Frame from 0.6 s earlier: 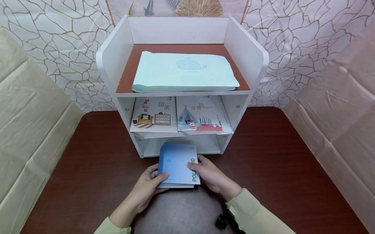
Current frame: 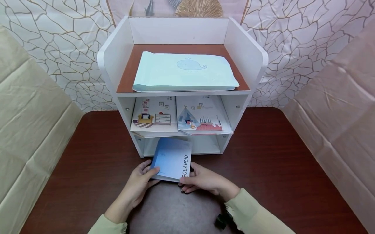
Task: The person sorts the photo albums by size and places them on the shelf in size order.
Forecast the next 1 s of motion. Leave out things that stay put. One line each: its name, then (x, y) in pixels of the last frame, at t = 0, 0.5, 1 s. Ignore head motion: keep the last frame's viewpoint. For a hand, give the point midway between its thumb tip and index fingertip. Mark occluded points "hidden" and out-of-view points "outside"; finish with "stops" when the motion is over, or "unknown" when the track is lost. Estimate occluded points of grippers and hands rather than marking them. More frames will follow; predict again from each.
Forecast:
stack of small blue and white Polaroid albums: (172, 159) (167, 154) (161, 149)
left hand: (160, 163) (157, 162) (151, 156)
right hand: (184, 171) (181, 167) (175, 161)

